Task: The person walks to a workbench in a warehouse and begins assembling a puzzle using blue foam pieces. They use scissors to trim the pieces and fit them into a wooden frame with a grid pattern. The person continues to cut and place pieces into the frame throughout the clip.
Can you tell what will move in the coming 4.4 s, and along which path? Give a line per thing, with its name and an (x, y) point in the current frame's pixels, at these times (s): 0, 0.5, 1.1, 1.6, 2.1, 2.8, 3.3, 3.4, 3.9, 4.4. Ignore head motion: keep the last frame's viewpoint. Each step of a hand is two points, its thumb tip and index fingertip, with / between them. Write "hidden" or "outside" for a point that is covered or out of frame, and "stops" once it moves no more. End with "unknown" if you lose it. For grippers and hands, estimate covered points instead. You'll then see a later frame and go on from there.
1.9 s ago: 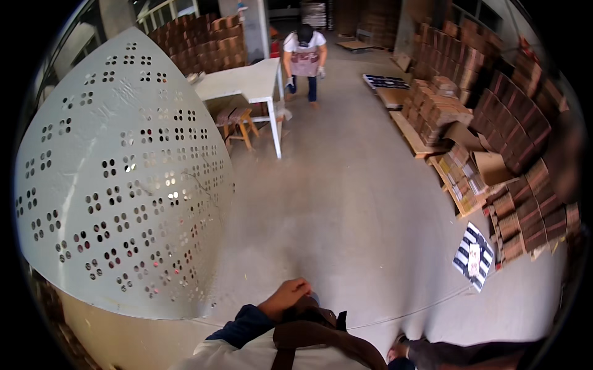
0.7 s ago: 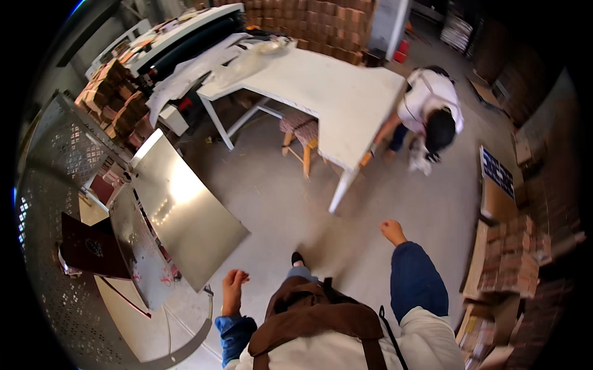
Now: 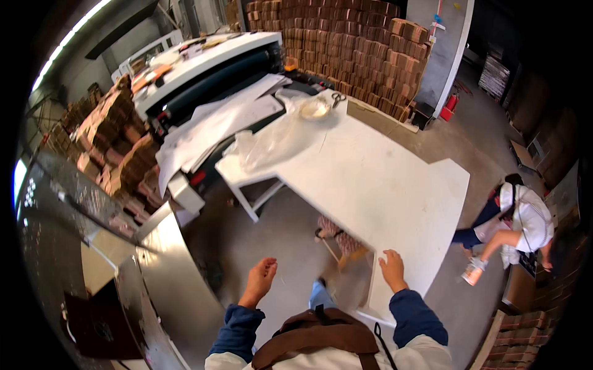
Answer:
large black-handled scissors: (335, 100) (335, 100) (333, 104) (328, 112) (359, 147) outside outside outside hidden hidden
left hand: (276, 266)/(275, 262) (346, 146)/(345, 146) (331, 112)/(330, 114) (326, 121)/(324, 123) (350, 148)/(350, 152) (383, 350)/(374, 356) outside outside unknown
right hand: (378, 261)/(383, 253) (355, 202)/(363, 195) (349, 217)/(360, 211) (346, 212)/(356, 208) (366, 217)/(375, 213) outside outside outside unknown

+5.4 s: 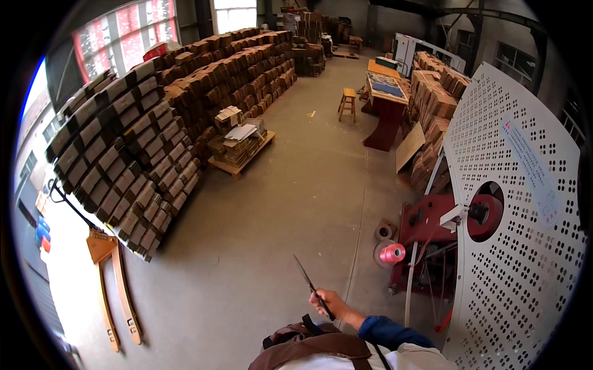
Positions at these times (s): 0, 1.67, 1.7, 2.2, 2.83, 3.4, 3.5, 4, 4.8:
large black-handled scissors: (313, 290) (359, 93) (359, 92) (369, 79) (382, 79) (389, 82) (390, 82) (379, 75) (372, 84)
left hand: (227, 366)/(225, 367) (299, 125)/(298, 128) (297, 127)/(295, 130) (309, 88)/(306, 90) (369, 77)/(369, 78) (377, 82)/(378, 81) (378, 82)/(379, 81) (381, 82)/(382, 82) (369, 74)/(370, 74)
right hand: (312, 302)/(312, 301) (354, 92)/(356, 95) (354, 91)/(356, 94) (366, 76)/(365, 81) (379, 77)/(377, 80) (385, 79)/(385, 86) (386, 79)/(387, 86) (377, 72)/(379, 79) (370, 84)/(369, 85)

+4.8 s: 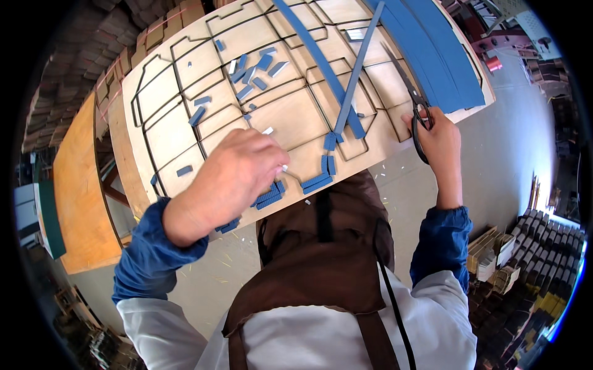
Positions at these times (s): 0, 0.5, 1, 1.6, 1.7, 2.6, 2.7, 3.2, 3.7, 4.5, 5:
large black-handled scissors: (416, 100) (406, 91) stops
small blue foam piece: (283, 168) hidden hidden (328, 160) (328, 162) (348, 159) (349, 174) (347, 187) (346, 194) (345, 187) (332, 161)
left hand: (277, 171)/(281, 162) (304, 199)/(314, 179) (312, 196)/(314, 176) (314, 193)/(313, 176) (315, 193)/(314, 176) (320, 190)/(317, 177) (327, 199)/(321, 189) (344, 202)/(337, 189) (346, 207)/(337, 197) (342, 202)/(339, 194) (318, 194)/(315, 188)
right hand: (407, 115)/(424, 120) (410, 113)/(425, 103) (350, 176)/(344, 165) (339, 175)/(337, 167) (340, 174)/(338, 165) (360, 162)/(359, 155) (359, 182)/(358, 174) (358, 200)/(352, 192) (355, 202)/(351, 196) (358, 191)/(352, 186) (351, 164)/(344, 157)

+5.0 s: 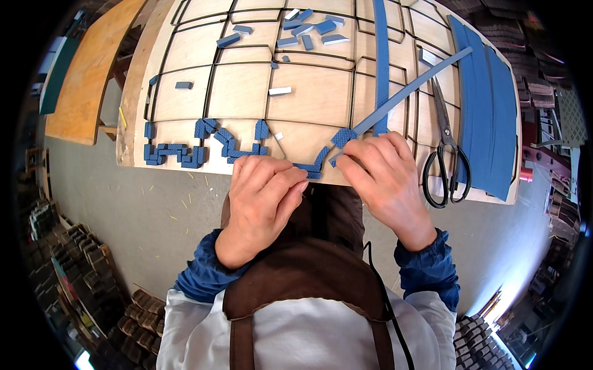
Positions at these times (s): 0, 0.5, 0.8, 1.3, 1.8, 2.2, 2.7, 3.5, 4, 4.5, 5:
left hand: (300, 184)/(301, 174) (295, 182)/(297, 173) (296, 181)/(298, 172) (303, 181)/(303, 170) (306, 178)/(306, 167) (295, 173)/(299, 165) stops
right hand: (352, 174)/(348, 162) (346, 171)/(342, 161) (347, 170)/(339, 158) (345, 164)/(345, 154) (350, 173)/(357, 164) (330, 184)/(342, 170) (324, 185)/(336, 169) (331, 185)/(337, 171) (332, 175)/(341, 165) stops

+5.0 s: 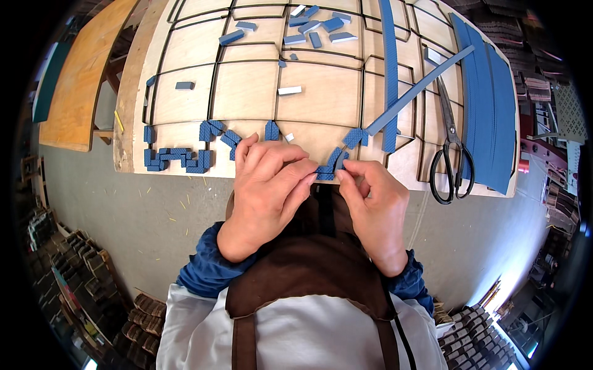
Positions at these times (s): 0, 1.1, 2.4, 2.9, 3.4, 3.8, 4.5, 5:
large black-handled scissors: (451, 136) (455, 139) (404, 201) (392, 198) (390, 194) (390, 192) (396, 188) (445, 123)
small blue foam piece: (341, 161) (318, 141) (356, 138) (368, 146) (369, 145) (367, 137) (338, 147) (348, 153)
left hand: (309, 178)/(312, 166) (314, 155)/(310, 134) (343, 145)/(344, 129) (360, 157)/(357, 146) (363, 154)/(359, 143) (358, 146)/(353, 138) (334, 152)/(339, 140) (337, 158)/(340, 140)
right hand: (341, 175)/(350, 169) (428, 163)/(443, 150) (391, 241)/(399, 218) (377, 239)/(393, 219) (376, 230)/(397, 220) (377, 218)/(395, 214) (382, 216)/(399, 214) (434, 146)/(455, 148)

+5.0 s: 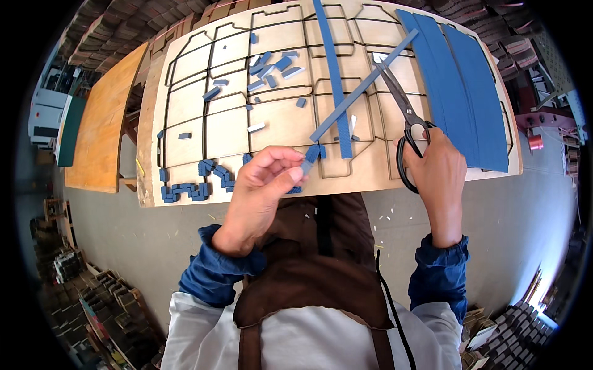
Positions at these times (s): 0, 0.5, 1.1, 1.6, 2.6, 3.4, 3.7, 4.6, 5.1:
large black-handled scissors: (410, 117) (399, 111) stops
small blue foam piece: (306, 166) (321, 173) (320, 185) (321, 178) (311, 171) (311, 173) (309, 174) (308, 173) hidden
left hand: (296, 172)/(298, 158) (312, 176)/(316, 164) (315, 183)/(313, 148) (277, 170)/(276, 154) (259, 165)/(257, 157) (291, 175)/(292, 168) (295, 174)/(295, 169) (299, 177)/(297, 172) (304, 179)/(300, 173)
right hand: (404, 143)/(427, 138) (398, 144)/(405, 127) (332, 194)/(330, 182) (328, 190)/(327, 181) (322, 186)/(314, 177) (324, 178)/(322, 169) (320, 180)/(319, 170) (321, 176)/(321, 172) (336, 136)/(335, 131)

